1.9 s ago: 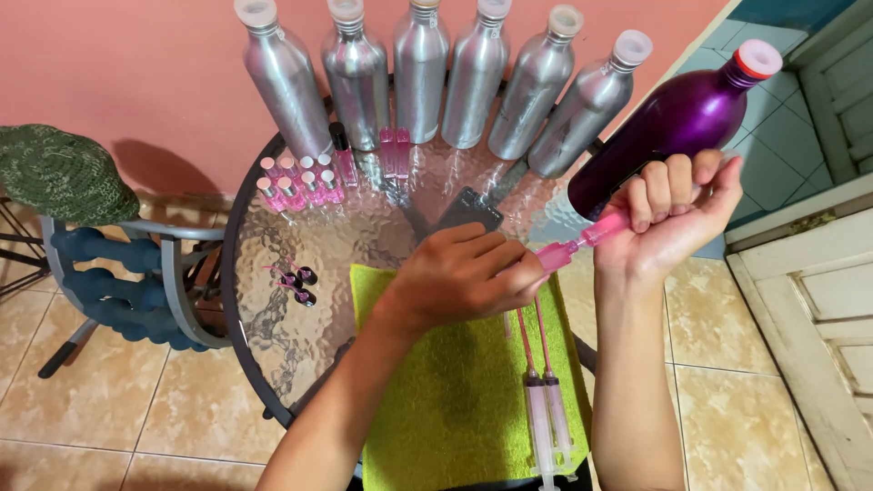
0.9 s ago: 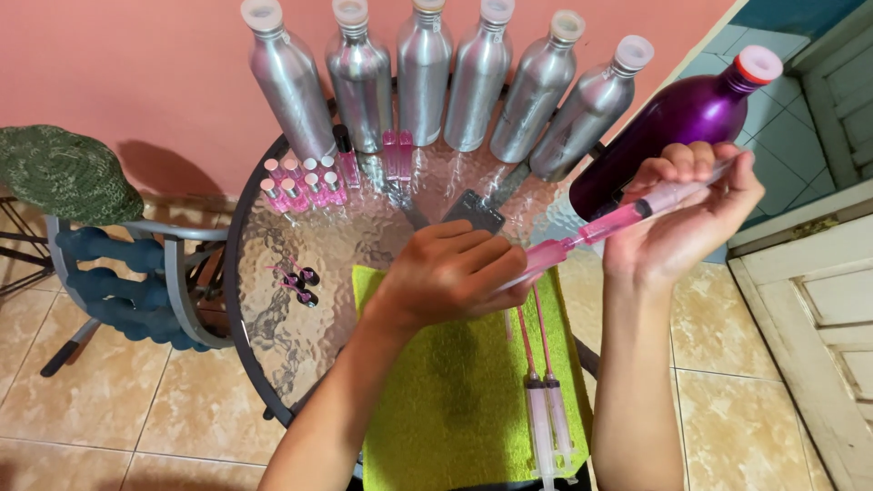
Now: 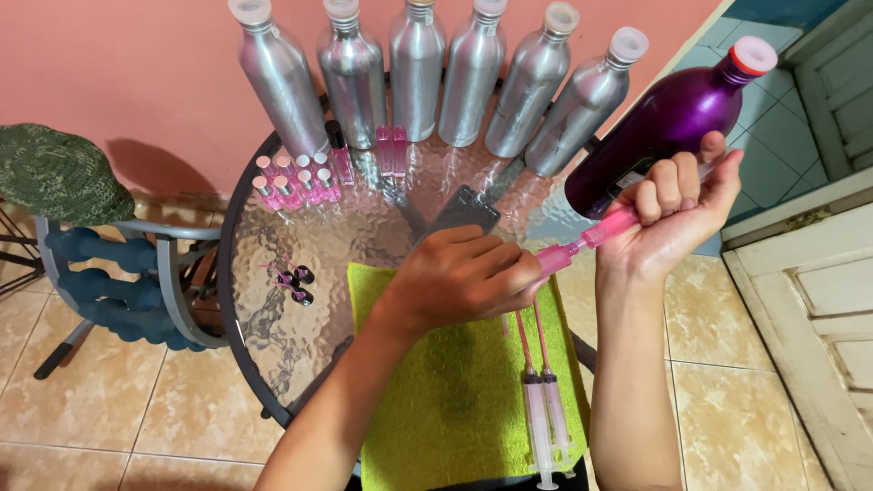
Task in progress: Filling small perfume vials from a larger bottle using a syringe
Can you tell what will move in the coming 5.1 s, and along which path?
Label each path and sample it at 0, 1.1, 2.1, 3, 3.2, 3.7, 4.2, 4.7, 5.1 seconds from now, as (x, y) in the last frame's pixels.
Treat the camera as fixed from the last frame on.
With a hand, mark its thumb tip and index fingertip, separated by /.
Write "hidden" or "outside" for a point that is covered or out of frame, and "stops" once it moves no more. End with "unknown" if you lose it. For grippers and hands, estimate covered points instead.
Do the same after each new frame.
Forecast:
clear plastic syringe with pink liquid: (644, 206) (562, 175) (552, 167) (571, 175) (572, 176) (576, 177) (580, 176) (568, 171) (571, 177)
slim glass vial with pink liquid: (546, 263) (468, 192) (462, 190) (470, 197) stops
left hand: (542, 270)/(524, 268) (471, 202)/(476, 170) (472, 200)/(472, 176) (479, 207)/(484, 177) (476, 208)/(468, 178) (474, 209)/(463, 195) stops
right hand: (736, 160)/(714, 143) (684, 164)/(574, 195) (666, 155)/(543, 152) (666, 156)/(588, 187) (661, 149)/(592, 188) (676, 152)/(595, 191) (673, 146)/(607, 188) (669, 145)/(585, 175) (664, 153)/(592, 191)

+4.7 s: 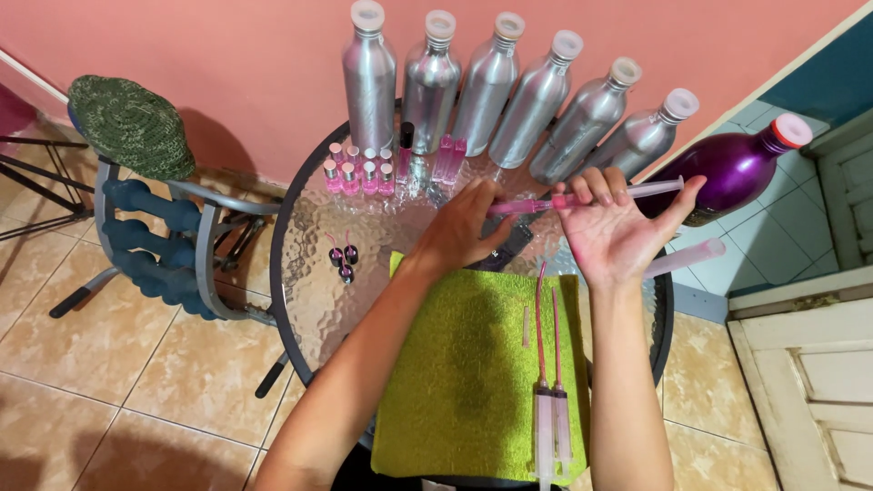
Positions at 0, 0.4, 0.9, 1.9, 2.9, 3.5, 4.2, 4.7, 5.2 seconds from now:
clear plastic syringe with pink liquid: (611, 195) (611, 202) (625, 201) (639, 201) (622, 202) (627, 208) stops
right hand: (705, 186)/(626, 201) (698, 193)/(627, 218) (702, 185)/(647, 220) (715, 184)/(662, 216) (695, 192)/(637, 221) (693, 200)/(643, 231) (689, 201)/(643, 229) (689, 198)/(647, 227) (690, 196)/(651, 227)

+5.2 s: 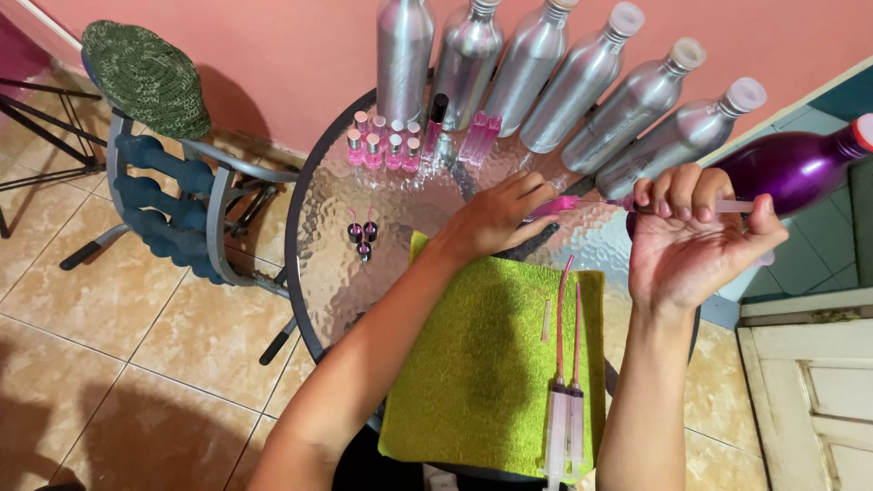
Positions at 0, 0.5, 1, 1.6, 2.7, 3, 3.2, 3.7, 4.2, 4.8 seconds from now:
clear plastic syringe with pink liquid: (686, 205) (688, 205) (688, 205) (688, 204) (687, 204) (686, 203) (685, 202) (676, 190) (644, 162) (633, 178)
slim glass vial with pink liquid: (551, 207) (551, 207) (551, 208) (552, 207) (552, 209) (551, 209) (552, 209) (568, 216) (556, 198) (565, 213)
left hand: (552, 218)/(548, 199) (552, 218)/(551, 199) (552, 219)/(550, 198) (552, 219)/(552, 196) (553, 219)/(551, 198) (554, 219)/(552, 198) (552, 220)/(552, 198) (566, 231)/(574, 200) (554, 210)/(559, 187) (569, 225)/(573, 202)
right hand: (761, 199)/(706, 229) (760, 199)/(707, 228) (764, 198)/(709, 227) (760, 196)/(711, 225) (755, 193)/(710, 225) (750, 194)/(708, 224) (749, 193)/(705, 225) (725, 178)/(710, 174) (704, 146)/(691, 123) (682, 141)/(663, 131)

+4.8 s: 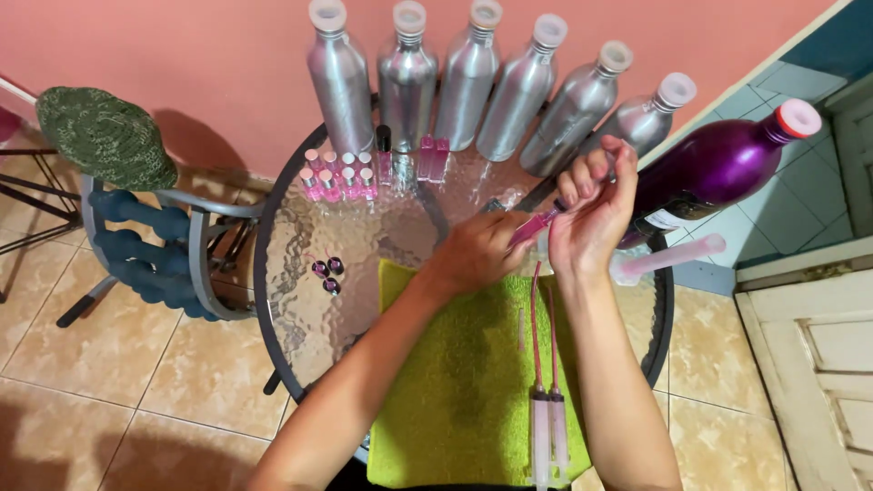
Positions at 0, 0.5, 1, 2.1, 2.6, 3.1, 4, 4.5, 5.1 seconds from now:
slim glass vial with pink liquid: (528, 229) (534, 235) (534, 235) (534, 237) (534, 234) (526, 226) (538, 241) stops
left hand: (533, 241)/(534, 218) (537, 246)/(536, 223) (536, 246)/(537, 221) (534, 248)/(539, 223) (534, 246)/(541, 219) (527, 244)/(526, 220) (538, 258)/(540, 234) stops
right hand: (627, 150)/(608, 141) (633, 157)/(615, 146) (635, 155)/(614, 146) (638, 155)/(618, 136) (642, 155)/(619, 137) (622, 153)/(608, 149) (640, 156)/(617, 138) (645, 157)/(619, 137) (646, 158)/(624, 132)

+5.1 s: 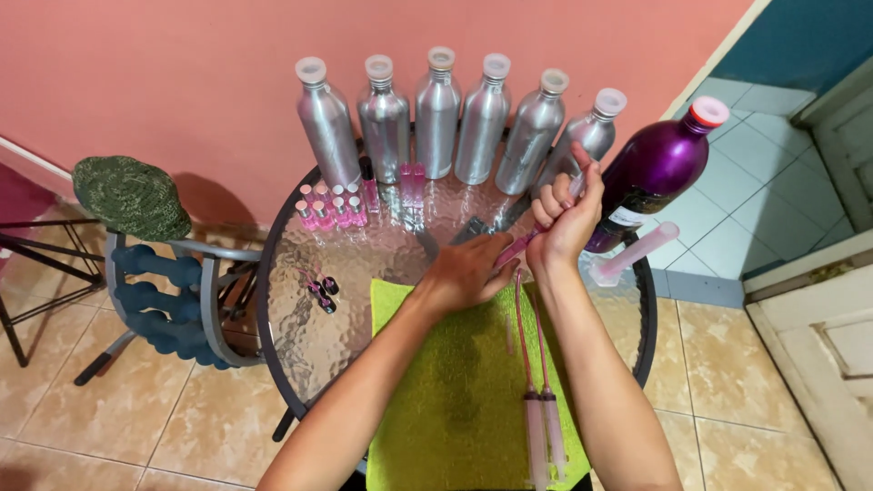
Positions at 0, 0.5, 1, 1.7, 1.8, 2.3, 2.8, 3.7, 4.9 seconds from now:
clear plastic syringe with pink liquid: (561, 206) (568, 204) (547, 192) (567, 205) (568, 208) (568, 211) (569, 210) (575, 207) (519, 206)
slim glass vial with pink liquid: (511, 251) (513, 250) (486, 238) (503, 251) (507, 254) (503, 259) (505, 258) (506, 258) (484, 266)
left hand: (513, 265)/(514, 242) (505, 268)/(519, 233) (482, 252)/(488, 223) (504, 258)/(497, 251) (512, 262)/(499, 256) (510, 261)/(498, 257) (509, 259)/(503, 255) (507, 259)/(501, 257) (481, 254)/(472, 225)
right hand: (594, 166)/(574, 147) (605, 164)/(587, 141) (579, 162)/(574, 145) (598, 169)/(584, 154) (599, 170)/(585, 155) (601, 169)/(583, 153) (605, 169)/(588, 150) (614, 165)/(595, 144) (530, 188)/(509, 176)

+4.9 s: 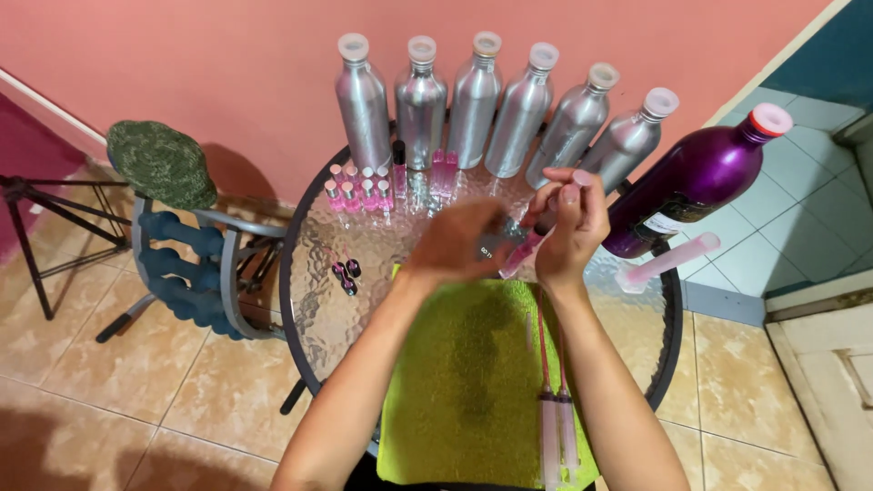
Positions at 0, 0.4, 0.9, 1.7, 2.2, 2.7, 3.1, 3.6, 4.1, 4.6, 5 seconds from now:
clear plastic syringe with pink liquid: (561, 205) (548, 217) (544, 217) (543, 214) (560, 213) (565, 213) (589, 195) (589, 202) (591, 211) (595, 216) (595, 217)
slim glass vial with pink liquid: (518, 256) (518, 256) (518, 256) (518, 256) (518, 256) (517, 261) (501, 235) (509, 243) (515, 252) (526, 261) (530, 261)
left hand: (515, 250)/(507, 220) (567, 438)/(620, 334) (528, 353)/(545, 274) (485, 258)/(479, 216) (507, 272)/(500, 225) (522, 275)/(518, 255) (497, 248)/(495, 234) (497, 256)/(497, 247) (503, 265)/(496, 263) (511, 268)/(499, 275) (514, 269)/(501, 278)
right hand: (575, 186)/(553, 173) (555, 202)/(540, 189) (550, 206)/(538, 195) (545, 202)/(530, 187) (567, 202)/(563, 192) (577, 199)/(573, 180) (624, 170)/(628, 149) (648, 178)/(627, 161) (638, 178)/(619, 171) (646, 177)/(621, 169) (639, 175)/(616, 165)

